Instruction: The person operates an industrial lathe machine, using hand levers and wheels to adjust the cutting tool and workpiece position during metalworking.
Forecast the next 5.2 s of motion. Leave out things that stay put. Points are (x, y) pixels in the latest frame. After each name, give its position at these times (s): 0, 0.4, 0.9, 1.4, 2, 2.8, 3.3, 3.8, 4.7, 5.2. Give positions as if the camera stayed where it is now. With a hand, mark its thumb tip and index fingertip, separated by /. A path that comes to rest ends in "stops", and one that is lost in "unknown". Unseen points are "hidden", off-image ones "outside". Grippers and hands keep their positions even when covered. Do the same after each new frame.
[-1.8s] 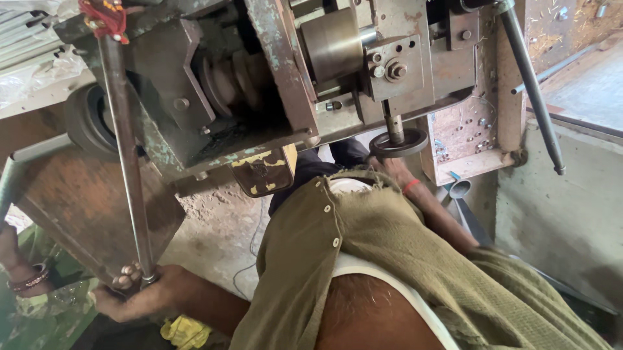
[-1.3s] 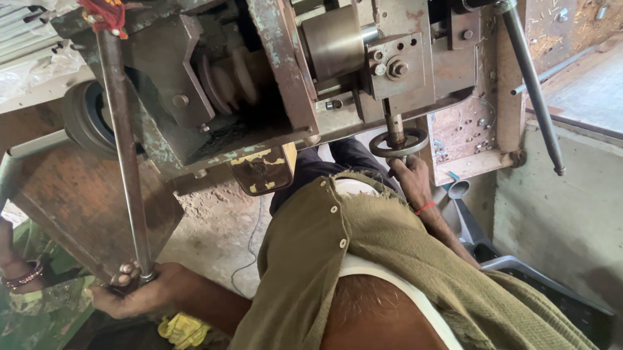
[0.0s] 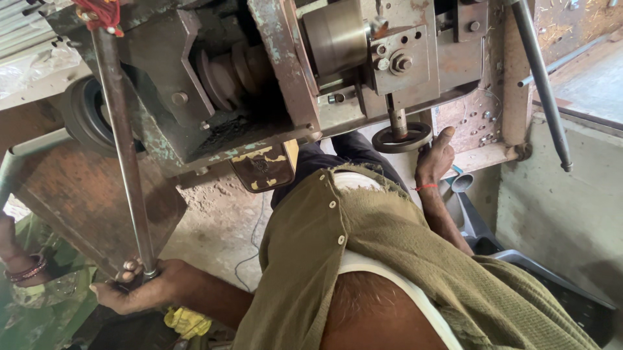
left hand: (102, 296)/(103, 280) (120, 273)/(97, 279) (126, 264)/(97, 284) (128, 266)/(104, 293) (126, 261)/(98, 285) (124, 266)/(97, 281) (127, 261)/(97, 284) (147, 251)/(113, 287) (126, 260)/(97, 288) (125, 265)/(96, 285)
right hand: (454, 129)/(426, 150) (388, 149)/(390, 161) (378, 158)/(377, 157) (380, 145)/(378, 140) (401, 150)/(393, 161) (448, 130)/(421, 153) (376, 143)/(378, 149) (392, 138)/(393, 136) (437, 134)/(414, 154) (443, 129)/(422, 154)

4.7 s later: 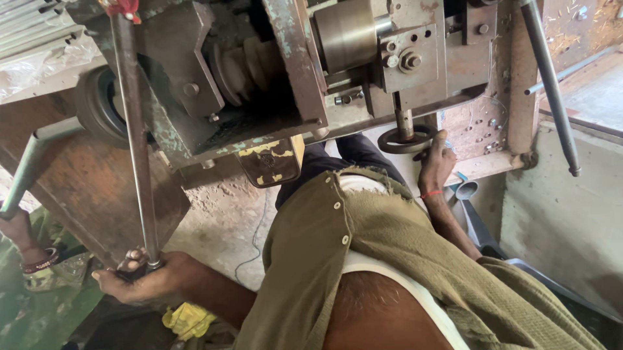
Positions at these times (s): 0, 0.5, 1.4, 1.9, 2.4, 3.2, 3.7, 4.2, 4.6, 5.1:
left hand: (133, 250)/(104, 276) (132, 255)/(103, 273) (153, 244)/(120, 275) (131, 247)/(101, 276) (143, 244)/(103, 276) (124, 261)/(101, 274) (147, 246)/(112, 277) (131, 251)/(103, 275) (128, 252)/(99, 276) (134, 250)/(102, 276)
right hand: (445, 135)/(421, 155) (452, 131)/(429, 155) (404, 140)/(405, 136) (419, 145)/(417, 137) (447, 134)/(421, 154) (377, 146)/(384, 151) (386, 145)/(383, 141) (422, 147)/(420, 141) (431, 134)/(413, 153) (451, 129)/(428, 151)

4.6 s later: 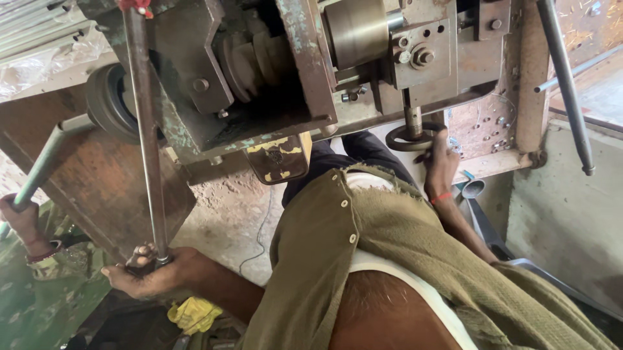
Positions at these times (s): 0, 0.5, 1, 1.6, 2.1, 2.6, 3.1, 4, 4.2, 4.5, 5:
left hand: (137, 247)/(108, 271) (143, 246)/(111, 272) (150, 248)/(118, 272) (138, 265)/(124, 262) (146, 247)/(111, 273) (142, 246)/(109, 271) (148, 243)/(109, 271) (144, 255)/(117, 275) (145, 243)/(110, 282) (145, 249)/(112, 276) (145, 247)/(111, 274)
right hand: (440, 133)/(422, 151) (461, 127)/(437, 150) (389, 145)/(395, 142) (420, 142)/(420, 132) (410, 140)/(408, 137) (459, 131)/(430, 149) (462, 126)/(436, 152) (413, 141)/(408, 137) (382, 148)/(388, 150) (422, 138)/(420, 135) (456, 129)/(428, 150)

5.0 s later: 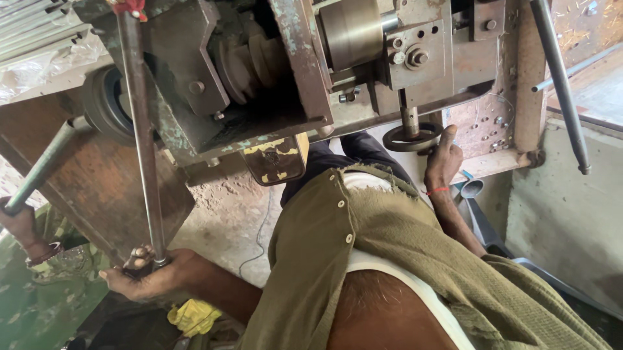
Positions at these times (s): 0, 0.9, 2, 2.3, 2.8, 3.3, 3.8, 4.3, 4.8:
left hand: (145, 247)/(111, 274) (141, 249)/(113, 271) (139, 245)/(107, 276) (140, 245)/(109, 275) (139, 246)/(111, 273) (139, 250)/(110, 270) (150, 247)/(124, 270) (146, 245)/(112, 274) (152, 241)/(113, 270)
right hand: (454, 128)/(427, 150) (405, 136)/(405, 138) (392, 152)/(391, 152) (454, 132)/(427, 141) (463, 126)/(438, 154) (423, 137)/(419, 140) (419, 144)/(418, 131) (402, 137)/(400, 136) (454, 129)/(426, 148)

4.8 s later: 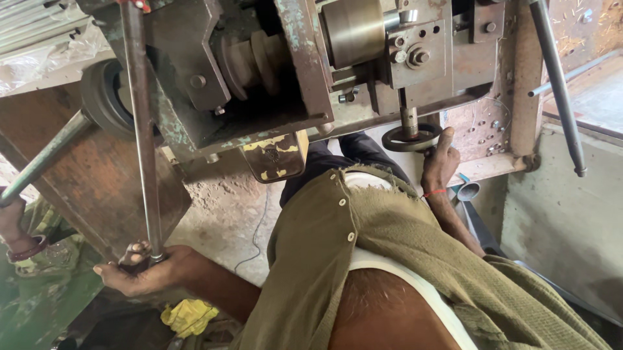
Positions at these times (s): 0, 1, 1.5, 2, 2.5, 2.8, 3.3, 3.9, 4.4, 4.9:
left hand: (148, 239)/(108, 268) (142, 237)/(104, 269) (130, 271)/(126, 263) (134, 245)/(103, 271) (138, 237)/(106, 270) (145, 237)/(107, 269) (147, 236)/(111, 269) (132, 254)/(114, 264) (145, 234)/(107, 270) (143, 235)/(106, 269)
right hand: (453, 130)/(424, 148) (408, 136)/(411, 132) (409, 138)/(406, 138) (407, 143)/(405, 137) (456, 128)/(427, 135) (459, 126)/(431, 153) (378, 143)/(382, 141) (415, 141)/(413, 130) (407, 137)/(402, 139) (450, 128)/(424, 128)

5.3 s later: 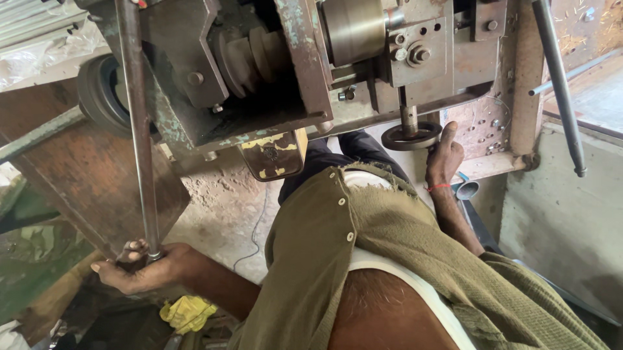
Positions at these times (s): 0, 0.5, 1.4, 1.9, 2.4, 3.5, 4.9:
left hand: (146, 232)/(106, 266) (146, 236)/(105, 267) (107, 283)/(102, 261) (131, 244)/(101, 268) (136, 247)/(105, 267) (148, 247)/(129, 268) (102, 273)/(107, 257)
right hand: (456, 125)/(431, 152) (404, 140)/(405, 140) (425, 146)/(418, 142) (449, 134)/(424, 146) (456, 130)/(432, 155) (410, 140)/(410, 138) (459, 126)/(431, 152)

